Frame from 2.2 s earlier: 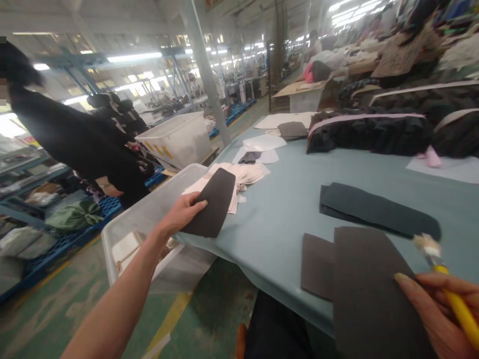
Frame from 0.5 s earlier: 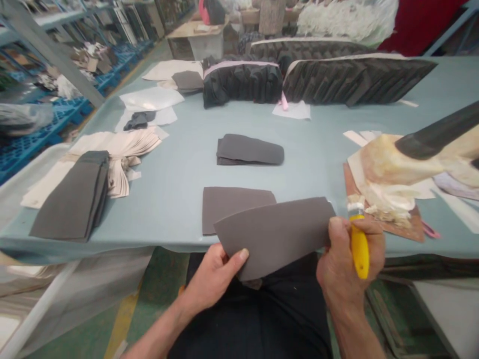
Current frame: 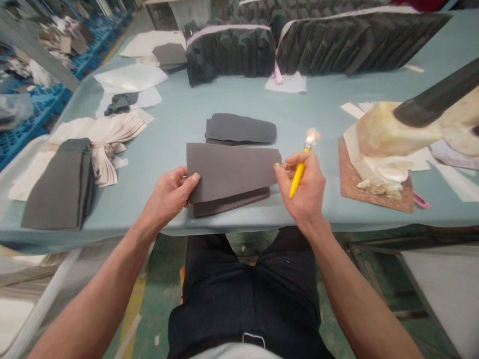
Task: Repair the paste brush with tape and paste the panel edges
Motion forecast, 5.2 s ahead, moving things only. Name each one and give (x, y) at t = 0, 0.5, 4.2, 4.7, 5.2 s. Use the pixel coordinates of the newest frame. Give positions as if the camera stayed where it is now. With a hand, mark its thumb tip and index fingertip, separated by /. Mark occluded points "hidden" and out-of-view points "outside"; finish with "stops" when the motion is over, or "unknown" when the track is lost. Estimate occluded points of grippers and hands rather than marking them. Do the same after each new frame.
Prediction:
yellow-handled paste brush: (302, 165) (286, 178) outside outside hidden
grey tapered panel: (232, 172) (232, 187) (253, 169) stops
left hand: (204, 177)/(200, 183) (202, 189)/(189, 206) unknown
right hand: (277, 166)/(288, 164) (266, 180)/(275, 176) outside outside unknown

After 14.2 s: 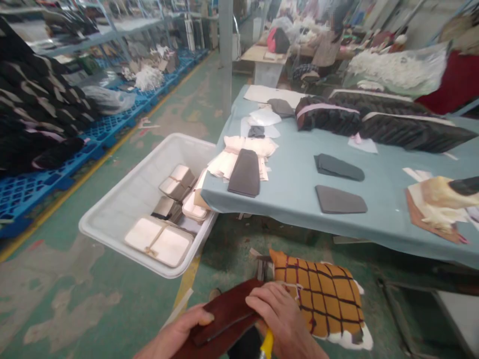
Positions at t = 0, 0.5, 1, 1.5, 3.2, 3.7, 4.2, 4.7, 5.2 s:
yellow-handled paste brush: (267, 344) (277, 248) (263, 174) (265, 179) hidden (322, 164) (322, 178) (314, 166) (308, 174)
thick stack of grey panels: (245, 173) (245, 173) hidden hidden (250, 150) (291, 166) (287, 182) (288, 167) (285, 172)
grey panels with red-brown backs: (225, 317) (248, 229) (247, 169) (245, 173) hidden hidden hidden hidden hidden
right hand: (258, 312)/(246, 301) (266, 241)/(260, 240) (260, 170)/(257, 180) (261, 174)/(260, 184) unknown

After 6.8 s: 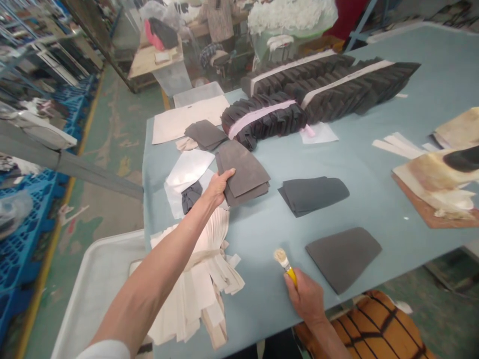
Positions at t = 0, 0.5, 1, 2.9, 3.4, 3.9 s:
yellow-handled paste brush: (290, 272) (288, 273) hidden hidden hidden outside
thick stack of grey panels: (242, 173) (240, 184) (239, 187) outside outside hidden
left hand: (235, 169)/(233, 169) (231, 177)/(233, 178) (232, 180)/(233, 181) outside outside unknown

